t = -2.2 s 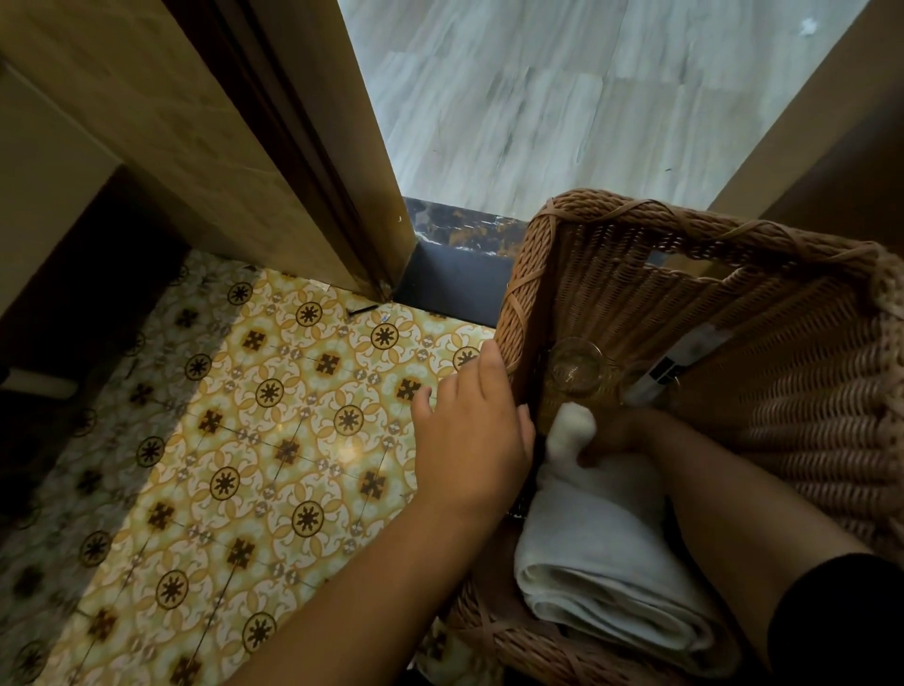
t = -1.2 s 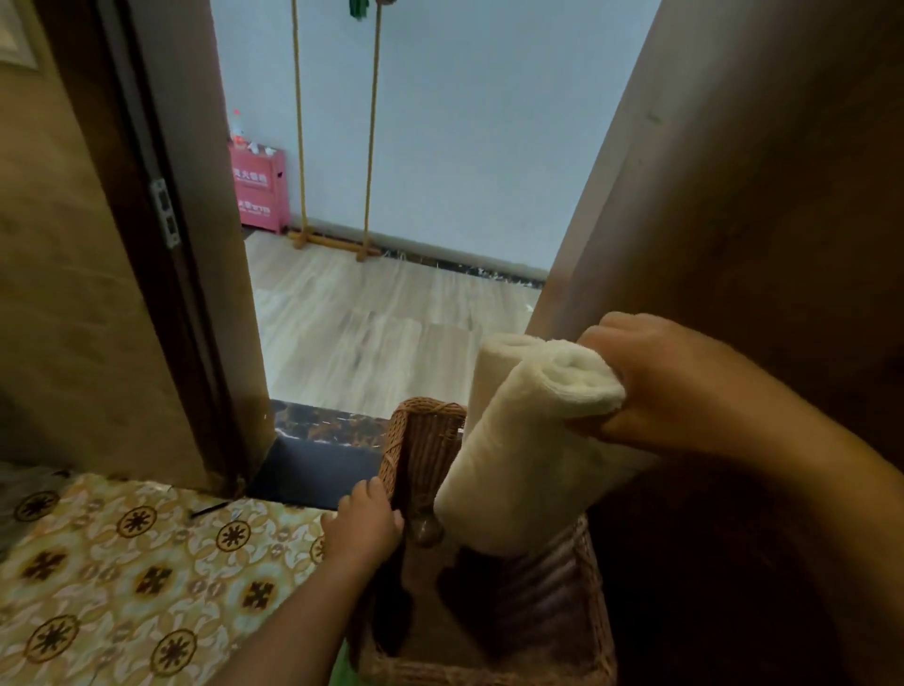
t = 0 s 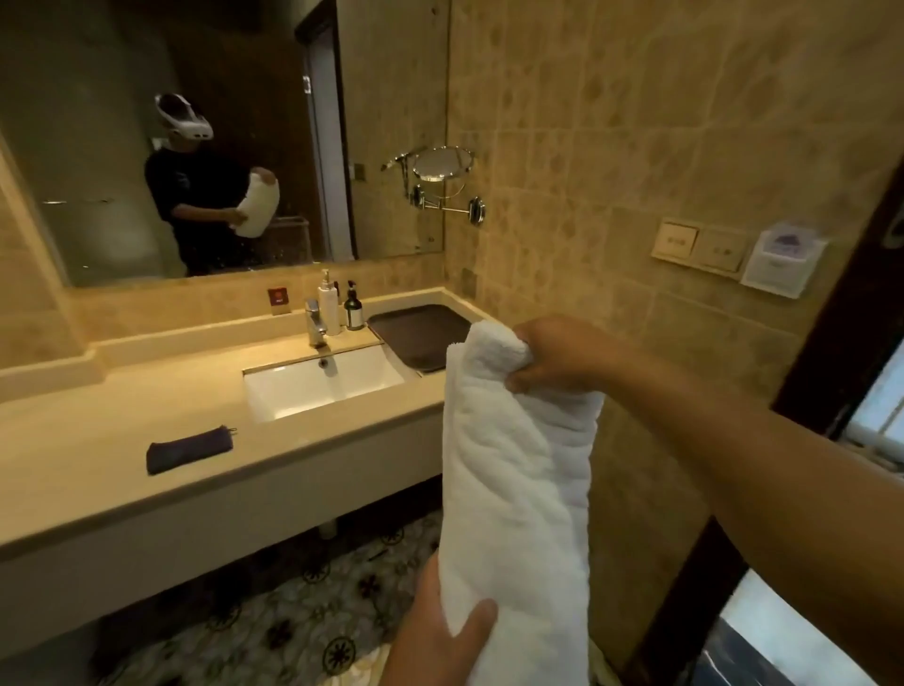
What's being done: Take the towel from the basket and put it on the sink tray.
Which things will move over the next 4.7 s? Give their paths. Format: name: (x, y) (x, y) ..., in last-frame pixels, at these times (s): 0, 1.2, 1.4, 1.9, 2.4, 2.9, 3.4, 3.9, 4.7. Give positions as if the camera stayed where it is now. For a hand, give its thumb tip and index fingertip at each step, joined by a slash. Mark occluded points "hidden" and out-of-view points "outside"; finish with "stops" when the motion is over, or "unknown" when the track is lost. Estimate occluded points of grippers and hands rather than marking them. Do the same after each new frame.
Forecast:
white folded towel: (517, 502) (440, 301) (444, 301) (447, 318) (450, 327) (455, 328) (454, 333) (456, 328) (450, 321)
left hand: (501, 590)/(452, 522) (434, 310)/(421, 310) (440, 309)/(426, 313) (444, 320)/(433, 323) (447, 330)/(440, 333) (450, 329)/(438, 332) (474, 340)/(458, 343) (439, 321)/(423, 317) (399, 327)/(388, 311)
right hand: (504, 384)/(511, 366) (426, 261)/(428, 253) (424, 270)/(423, 264) (424, 297)/(421, 292) (426, 309)/(419, 304) (428, 308)/(424, 299) (429, 313)/(430, 308) (429, 307)/(431, 306) (425, 319)/(435, 310)

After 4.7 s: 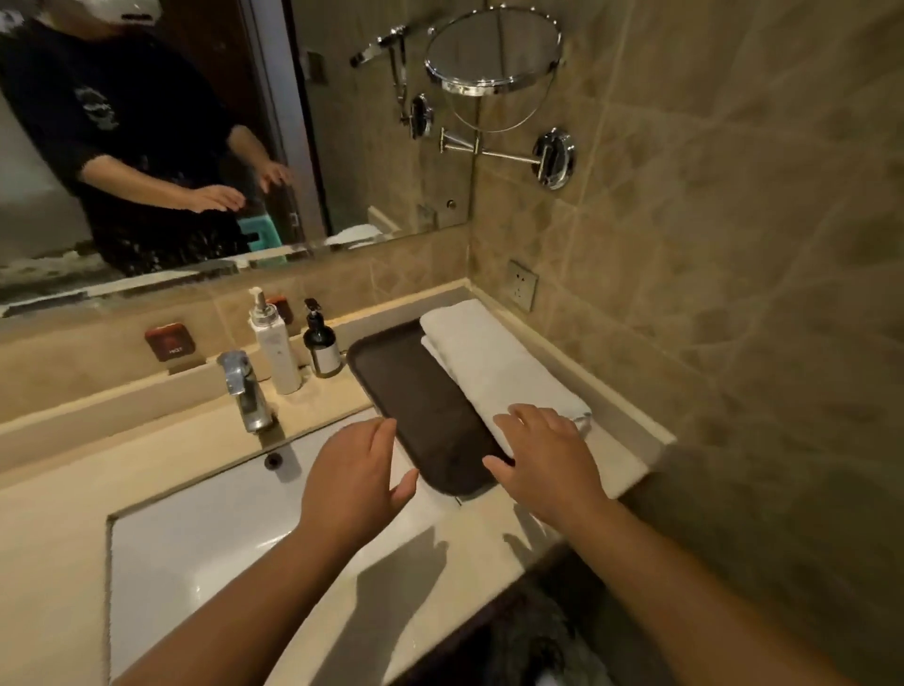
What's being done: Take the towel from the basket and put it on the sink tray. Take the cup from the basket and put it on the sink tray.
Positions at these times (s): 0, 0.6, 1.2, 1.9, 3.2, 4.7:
left hand: (421, 475)/(393, 425) outside unknown
right hand: (483, 457)/(497, 417) outside unknown

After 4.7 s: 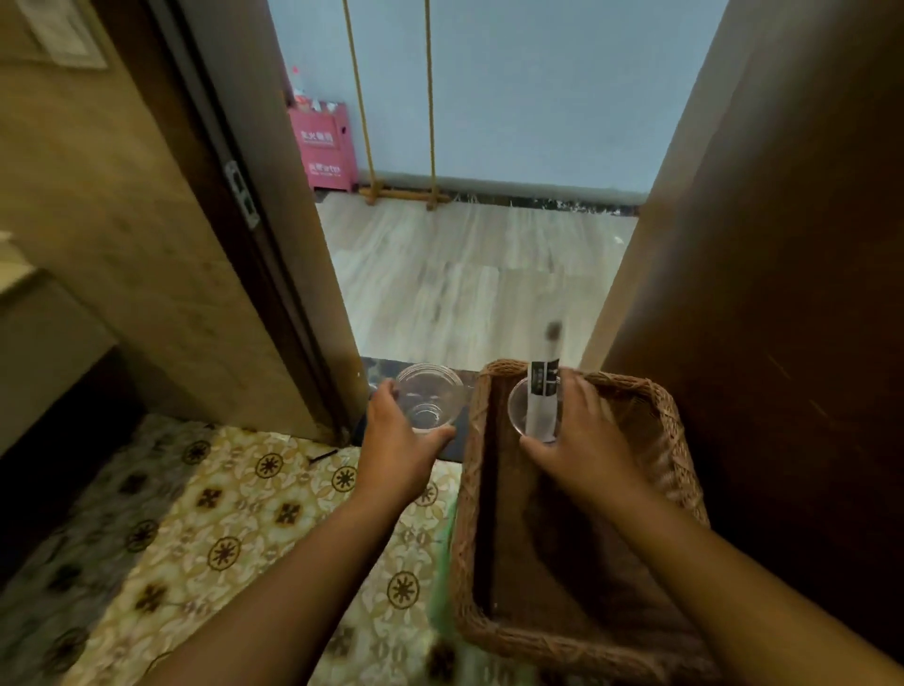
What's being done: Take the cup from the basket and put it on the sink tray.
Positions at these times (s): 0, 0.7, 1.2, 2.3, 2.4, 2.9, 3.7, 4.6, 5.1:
clear plastic cup: (428, 399) outside outside outside outside outside outside outside outside
clear plastic cup: (531, 409) (16, 410) outside outside outside outside outside outside outside
white toothbrush packet: (544, 375) outside outside outside outside outside outside outside outside
left hand: (455, 426)/(397, 376) outside outside outside outside outside outside outside outside
right hand: (514, 436)/(557, 363) outside/(6, 364) outside outside outside outside outside outside outside

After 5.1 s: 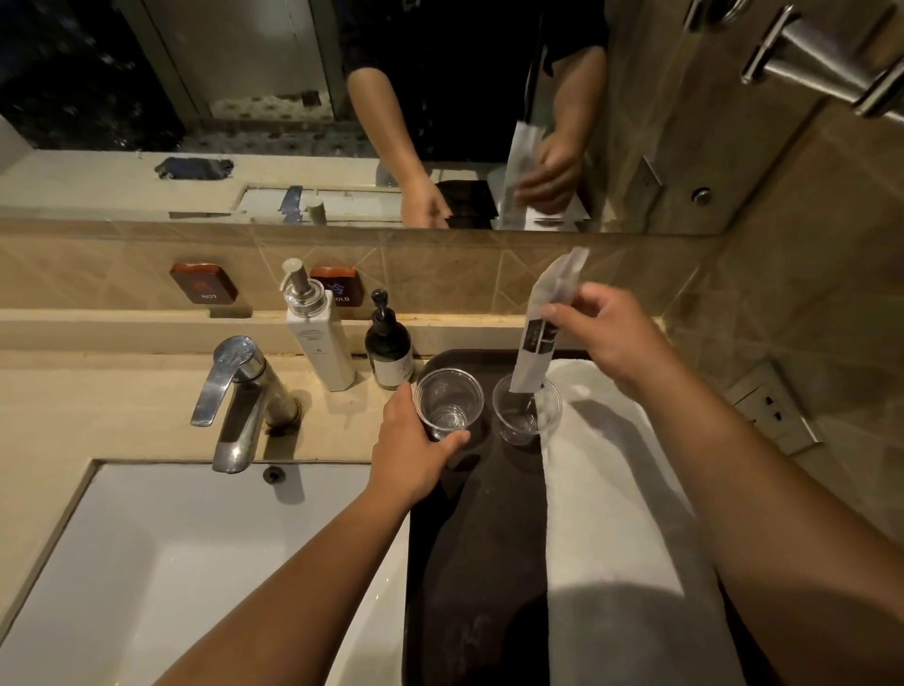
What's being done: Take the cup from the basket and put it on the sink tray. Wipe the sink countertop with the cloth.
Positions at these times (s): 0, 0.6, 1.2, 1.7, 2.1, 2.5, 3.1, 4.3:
white toothbrush packet: (545, 322) (454, 565) (460, 592) (464, 587) (467, 582) outside outside hidden
left hand: (471, 431)/(425, 381) (451, 578)/(461, 613) (446, 627)/(446, 591) outside/(456, 634) outside/(458, 637) (390, 559)/(385, 500) outside outside
right hand: (540, 308)/(540, 303) (465, 476)/(473, 504) (470, 524)/(483, 504) (474, 574)/(470, 537) (471, 588)/(473, 545) (427, 538)/(429, 501) (121, 674)/(122, 554) outside

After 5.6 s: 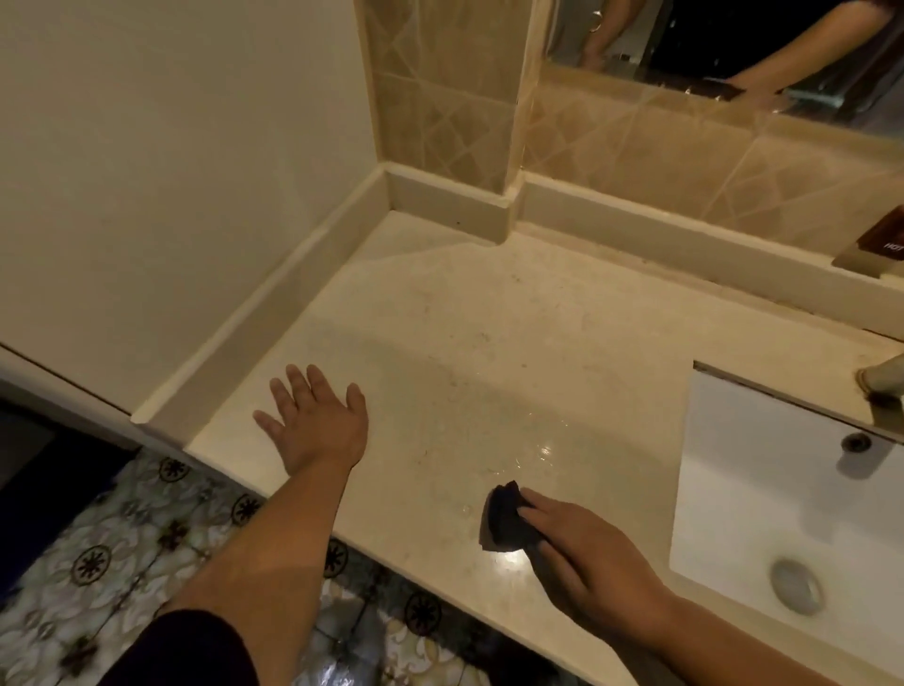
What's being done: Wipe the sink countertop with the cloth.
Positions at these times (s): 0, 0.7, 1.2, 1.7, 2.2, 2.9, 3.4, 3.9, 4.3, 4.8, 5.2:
dark folded cloth: (520, 521) (489, 262) (451, 449) (426, 659) (607, 343) (558, 325) (494, 576) (581, 563) (679, 301) (610, 346) (557, 572)
right hand: (537, 541)/(514, 508) (488, 269)/(484, 250) (447, 472)/(424, 440) (417, 635)/(395, 607) (622, 314)/(594, 310) (557, 340)/(549, 317) (487, 610)/(466, 565) (592, 535)/(546, 532) (685, 277)/(670, 280) (617, 364)/(610, 337) (560, 612)/(546, 562)

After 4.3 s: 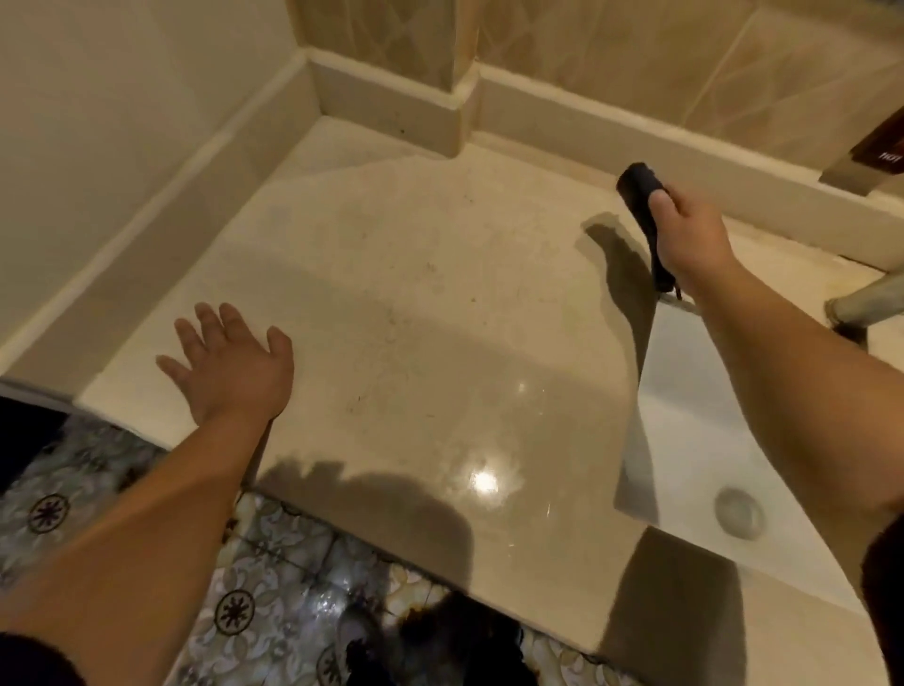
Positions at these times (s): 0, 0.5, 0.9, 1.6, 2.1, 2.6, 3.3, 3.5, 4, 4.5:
dark folded cloth: (648, 223) (573, 277) (500, 521) (444, 634) (500, 588) (529, 539) (477, 441) (471, 457) (465, 464) (458, 459)
left hand: (271, 334)/(219, 311) (272, 332)/(218, 309) (271, 335)/(220, 310) (273, 336)/(225, 312) (487, 418)/(502, 357) (461, 476)/(475, 470) (398, 458)/(417, 440) (408, 485)/(415, 455) (453, 477)/(453, 405) (443, 471)/(440, 400)
right hand: (656, 193)/(640, 198) (577, 296)/(571, 266) (501, 555)/(487, 507) (460, 580)/(446, 540) (475, 568)/(430, 497) (594, 559)/(584, 540) (508, 488)/(510, 469) (493, 514)/(504, 494) (457, 501)/(487, 425) (447, 496)/(483, 435)

